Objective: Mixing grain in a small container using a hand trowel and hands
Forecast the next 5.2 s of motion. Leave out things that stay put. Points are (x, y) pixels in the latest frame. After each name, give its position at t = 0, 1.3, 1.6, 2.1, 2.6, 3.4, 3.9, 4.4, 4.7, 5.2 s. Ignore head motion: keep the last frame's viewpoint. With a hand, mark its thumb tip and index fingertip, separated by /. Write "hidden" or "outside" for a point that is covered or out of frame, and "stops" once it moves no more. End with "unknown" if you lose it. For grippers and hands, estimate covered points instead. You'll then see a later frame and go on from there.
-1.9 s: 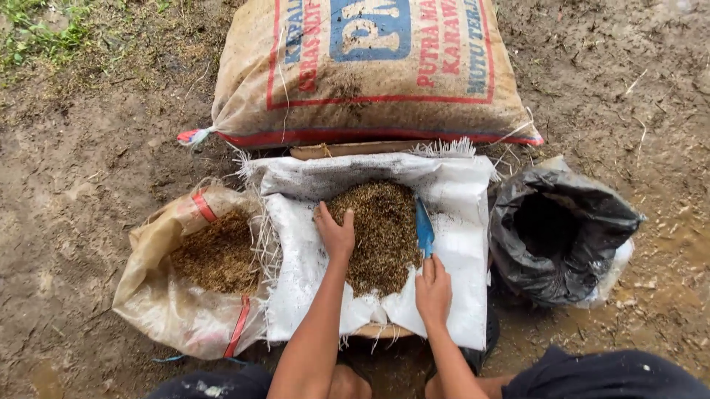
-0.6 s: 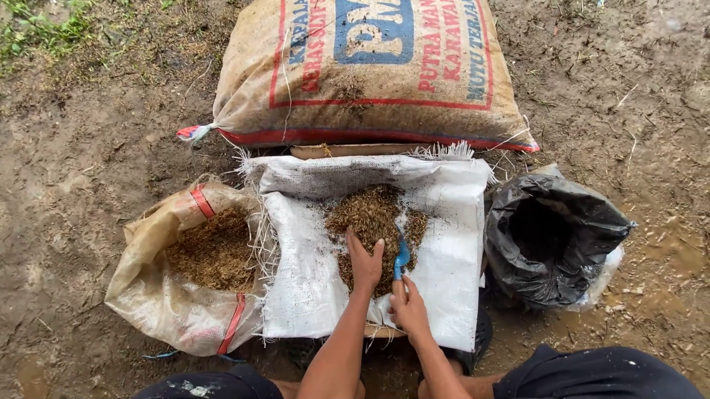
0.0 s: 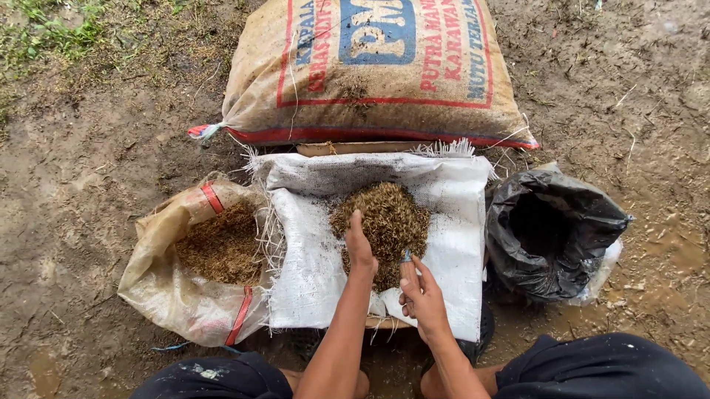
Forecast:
blue hand trowel with wooden handle: (406, 258) (426, 249) (432, 246) (423, 240) (412, 240) (393, 255) (397, 251) (420, 227) (406, 226) (418, 244)
left hand: (355, 213)/(362, 210) (407, 257)/(399, 243) (419, 260)/(414, 241) (386, 247)/(384, 238) (369, 219)/(343, 208) (352, 211)/(356, 214) (360, 201)/(374, 205) (351, 190)/(340, 184) (376, 191)/(373, 187) (362, 225)/(345, 215)
right hand: (403, 279)/(413, 257) (416, 284)/(434, 266) (421, 279)/(440, 266) (413, 275)/(431, 260) (400, 278)/(414, 260) (392, 278)/(400, 258) (392, 279)/(404, 252) (415, 264)/(429, 242) (401, 261)/(416, 240) (409, 281)/(425, 262)

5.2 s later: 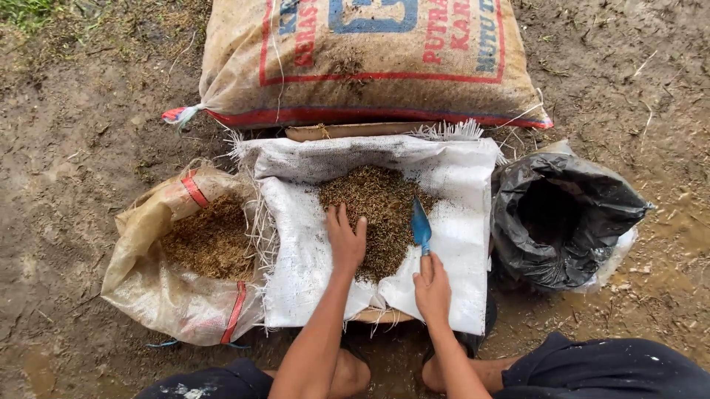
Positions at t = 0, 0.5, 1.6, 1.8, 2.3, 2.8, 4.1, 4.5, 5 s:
blue hand trowel with wooden handle: (423, 234) (396, 256) (398, 239) (381, 246) (293, 244) (253, 245) (234, 230) (219, 248) (244, 230)
open tan sack of grain with red stripe: (188, 254) (188, 254) (188, 254) (188, 254) (188, 254) (212, 258) (200, 259) stops
left hand: (363, 216)/(344, 204) (362, 210)/(364, 208) (356, 223)/(363, 196) (346, 224)/(358, 203) (259, 238)/(260, 224) (230, 281)/(226, 269) (197, 239)/(176, 244) (186, 261)/(185, 256) (190, 251)/(178, 251)
right hand: (414, 274)/(429, 253) (396, 283)/(403, 259) (388, 286)/(404, 255) (378, 294)/(395, 260) (312, 299)/(325, 261) (265, 281)/(272, 252) (245, 255)/(247, 233) (239, 276)/(239, 252) (251, 259)/(256, 234)

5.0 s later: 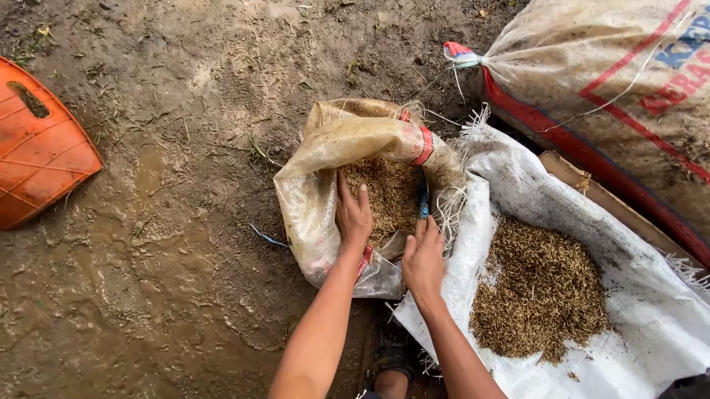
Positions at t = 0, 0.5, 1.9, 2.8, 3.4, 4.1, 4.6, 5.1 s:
blue hand trowel with wooden handle: (424, 206) (374, 217) (404, 204) (396, 215) (369, 219) (342, 240) (335, 238) (333, 238)
open tan sack of grain with red stripe: (365, 198) (365, 198) (365, 198) (365, 198) (345, 203) (342, 203) stops
left hand: (361, 184)/(341, 170) (352, 189)/(347, 174) (361, 164)/(371, 179) (338, 180)/(341, 180) (309, 200)/(301, 201) (301, 202)/(290, 194) (294, 202)/(283, 194) (294, 201)/(286, 193)
right hand: (411, 238)/(429, 217) (382, 261)/(388, 233) (404, 243)/(416, 221) (392, 258)/(406, 230) (372, 262)/(379, 236) (360, 279)/(355, 251) (352, 276)/(347, 248) (349, 279)/(348, 250)

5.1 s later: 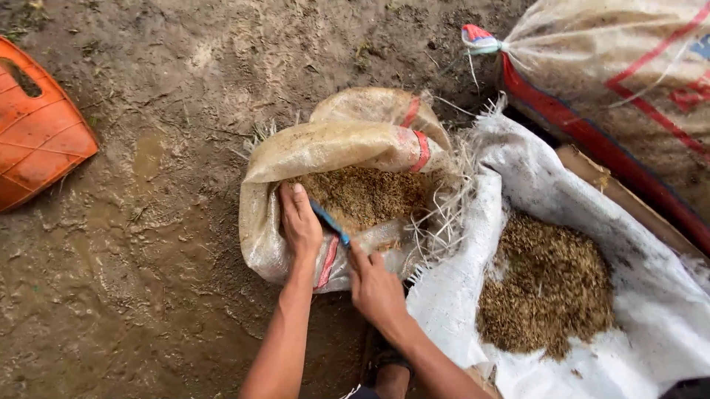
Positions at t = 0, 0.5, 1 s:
blue hand trowel with wooden handle: (336, 228) (399, 192) (395, 186)
left hand: (296, 190)/(288, 182) (340, 174)/(318, 168) (356, 157)/(351, 153)
right hand: (352, 271)/(351, 241) (399, 232)/(409, 207) (394, 219)/(405, 193)

